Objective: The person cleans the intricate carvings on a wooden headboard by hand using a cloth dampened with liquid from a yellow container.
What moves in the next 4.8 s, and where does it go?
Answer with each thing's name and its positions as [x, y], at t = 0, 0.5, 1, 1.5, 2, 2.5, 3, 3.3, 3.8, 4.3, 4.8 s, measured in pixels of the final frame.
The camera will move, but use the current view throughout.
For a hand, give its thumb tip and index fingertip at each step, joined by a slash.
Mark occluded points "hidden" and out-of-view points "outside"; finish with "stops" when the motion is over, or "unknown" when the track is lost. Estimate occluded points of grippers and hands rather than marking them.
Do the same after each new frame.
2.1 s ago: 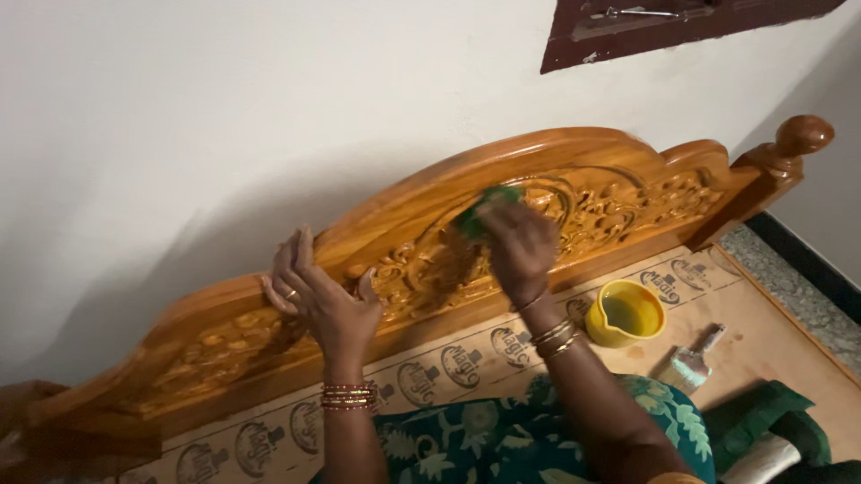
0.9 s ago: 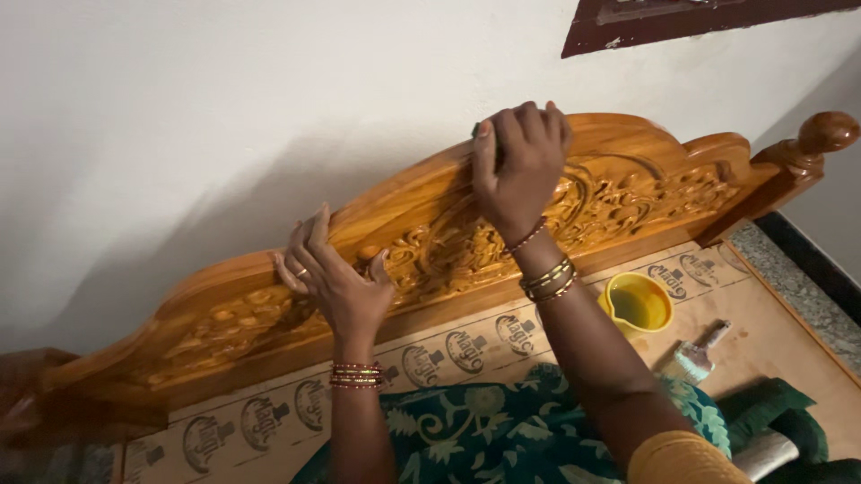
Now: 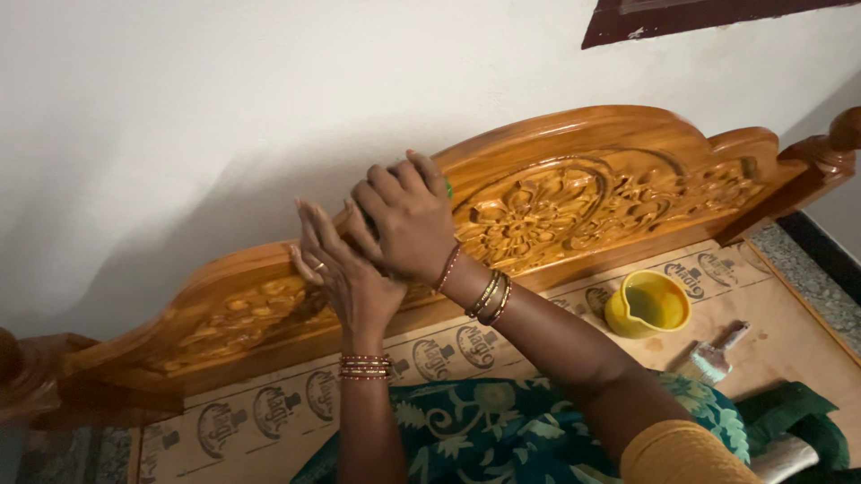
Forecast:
green cloth: [444, 187] [364, 208] [502, 132] [573, 112] [616, 100] [651, 96] [667, 109] [664, 113] [680, 143] [696, 128] [719, 123]
left hand: [418, 248]/[309, 211] [409, 252]/[327, 206] [398, 242]/[334, 208] [398, 242]/[333, 208] [398, 242]/[333, 207] [399, 243]/[332, 209] [394, 244]/[331, 211] [391, 223]/[345, 205] [350, 196]/[355, 191] [351, 201]/[354, 194] [605, 171]/[592, 135]
right hand: [351, 205]/[362, 193] [352, 208]/[361, 178] [500, 114]/[508, 125] [576, 96]/[573, 110] [626, 91]/[614, 105] [665, 89]/[649, 105] [687, 101]/[670, 116] [680, 112]/[661, 124] [700, 141]/[669, 147] [707, 117]/[704, 134] [729, 116]/[725, 132]

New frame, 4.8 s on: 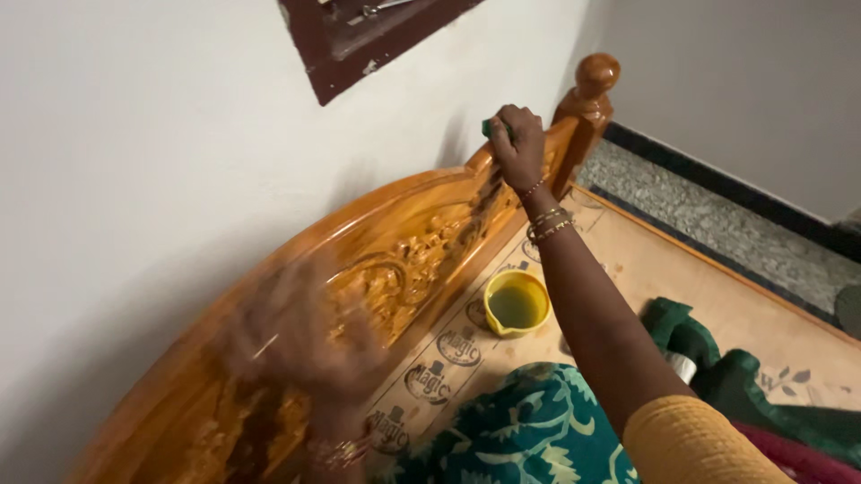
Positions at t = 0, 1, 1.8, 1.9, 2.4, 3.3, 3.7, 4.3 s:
green cloth: [490, 128] [537, 126] [556, 122] [554, 126] [528, 126] [472, 173] [417, 203] [300, 301]
left hand: [350, 297]/[321, 260] [529, 164]/[485, 156] [514, 150]/[481, 159] [511, 156]/[478, 161] [509, 156]/[484, 156] [345, 318]/[300, 234] [324, 336]/[296, 269] [253, 315]/[250, 301]
right hand: [493, 120]/[499, 132] [551, 119]/[536, 133] [564, 117]/[561, 111] [564, 114]/[569, 104] [539, 125]/[524, 134] [476, 174]/[465, 176] [424, 201]/[410, 207] [318, 292]/[306, 287]

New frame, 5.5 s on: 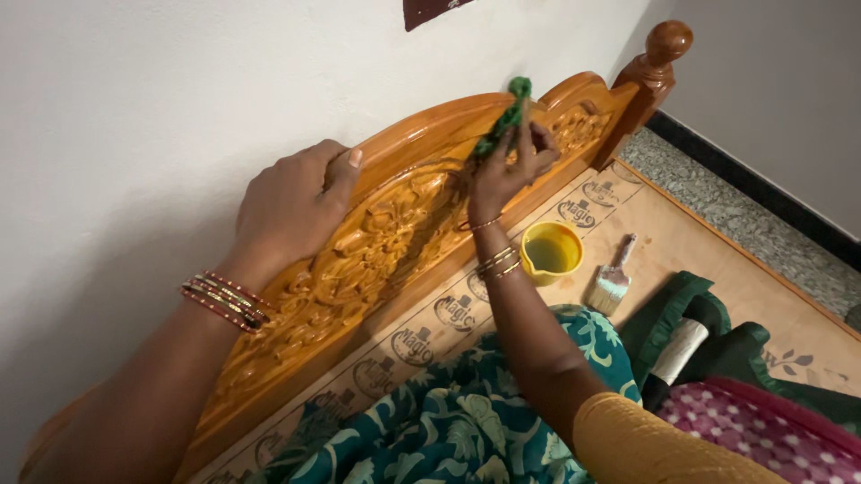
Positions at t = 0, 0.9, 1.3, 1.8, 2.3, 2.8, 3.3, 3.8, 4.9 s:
green cloth: [509, 117] [474, 148] [432, 120] [540, 104] [528, 131] [581, 98] [573, 101] [602, 116] [609, 111]
left hand: [355, 157]/[345, 179] [367, 204]/[415, 148] [369, 197]/[407, 124] [356, 181]/[377, 113] [354, 183]/[375, 114] [347, 184]/[376, 117] [362, 173]/[376, 114] [357, 182]/[370, 114] [376, 173]/[383, 113]
right hand: [506, 126]/[523, 105] [480, 140]/[491, 125] [431, 161]/[434, 132] [530, 120]/[541, 104] [515, 146]/[525, 129] [579, 101]/[600, 87] [577, 97]/[587, 85] [610, 104]/[614, 102] [605, 109]/[612, 104]

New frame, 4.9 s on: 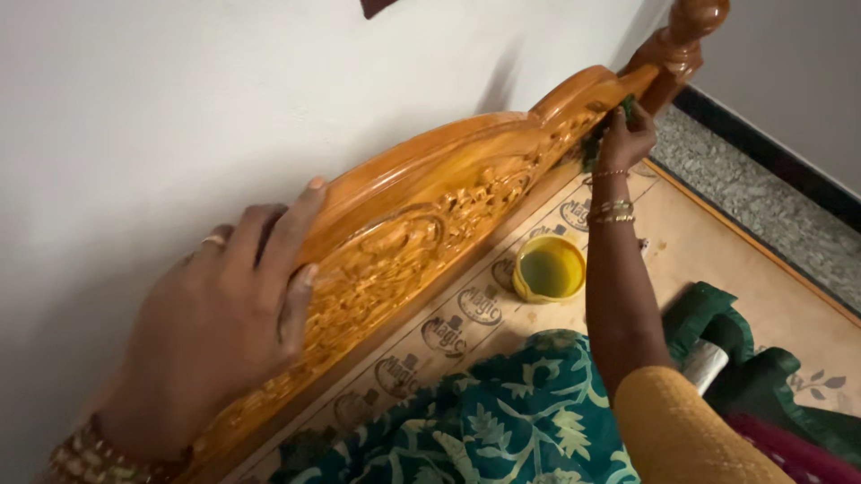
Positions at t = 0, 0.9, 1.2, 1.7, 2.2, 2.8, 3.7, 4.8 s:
green cloth: [622, 113] [399, 212] [294, 273] [180, 388] [164, 387] [351, 249] [293, 331] [402, 221]
left hand: [301, 272]/[307, 188] [228, 265]/[255, 222] [188, 299]/[217, 299] [84, 351]/[201, 308] [89, 342]/[199, 302] [265, 378]/[216, 296] [265, 377]/[270, 292] [251, 378]/[262, 307]
right hand: [617, 111]/[625, 104] [387, 224]/[389, 206] [289, 289]/[280, 283] [203, 390]/[176, 397] [179, 404]/[156, 398] [344, 252]/[355, 235] [289, 312]/[287, 304] [412, 213]/[420, 197]

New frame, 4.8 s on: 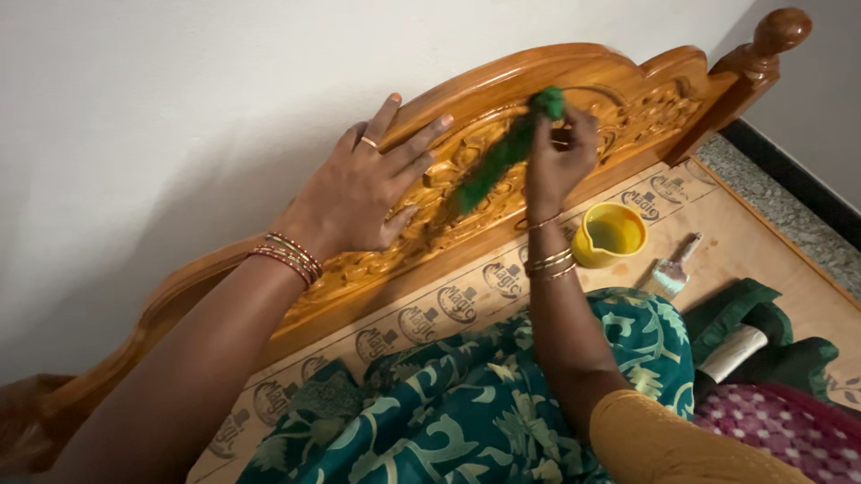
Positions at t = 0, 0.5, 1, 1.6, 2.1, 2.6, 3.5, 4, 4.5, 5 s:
green cloth: [527, 125] [565, 133] [550, 142] [543, 134] [522, 167] [507, 186] [489, 169] [464, 201] [427, 215] [491, 204]
left hand: [404, 214]/[428, 155] [412, 217]/[435, 155] [446, 275]/[465, 214] outside/[563, 469] [374, 205]/[432, 176] [383, 218]/[421, 182] [389, 220]/[424, 187] [463, 274]/[431, 196] [405, 221]/[415, 209] [445, 288]/[437, 237]
right hand: [538, 118]/[549, 105] [562, 139]/[578, 127] [551, 148]/[571, 131] [534, 152]/[551, 127] [517, 176]/[535, 161] [498, 192]/[510, 183] [476, 185]/[493, 177] [483, 199]/[478, 195] [440, 238]/[437, 208] [490, 212]/[488, 193]

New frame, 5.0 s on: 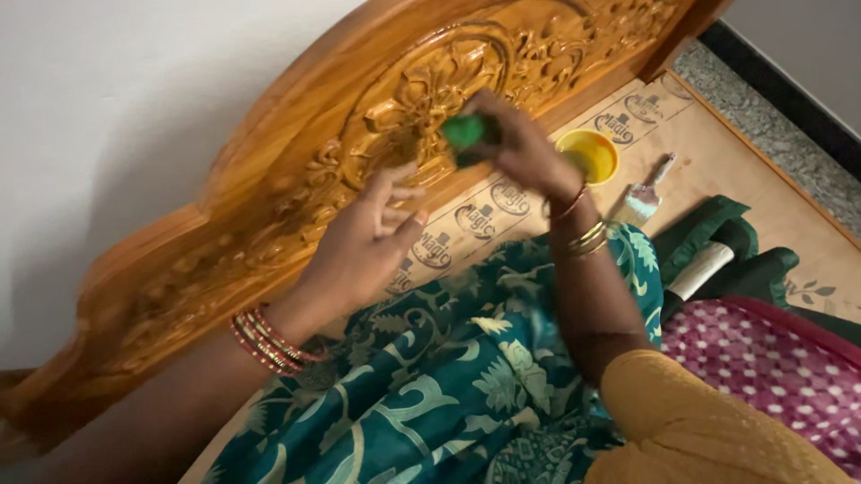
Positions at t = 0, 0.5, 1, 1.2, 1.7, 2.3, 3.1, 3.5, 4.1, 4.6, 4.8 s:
green cloth: [470, 136] [574, 174] hidden hidden hidden [500, 194] stops
yellow plastic mug: [587, 160] [587, 160] [592, 173] [569, 186] [581, 200] [545, 189] [531, 195] [527, 195] [529, 197] stops
left hand: [423, 221]/[412, 169] [412, 267]/[408, 240] [460, 261]/[455, 243] [502, 218]/[491, 200] [505, 194]/[501, 185] [471, 189]/[473, 183] stops
right hand: [469, 145]/[466, 123] [565, 166]/[574, 162] [547, 187]/[542, 186] [525, 201]/[521, 199] [503, 189]/[497, 189] [495, 198]/[491, 184] [496, 187]/[497, 183] [495, 180]/[500, 189] [497, 189]/[493, 182] [499, 193]/[501, 186] [498, 192]/[501, 193]

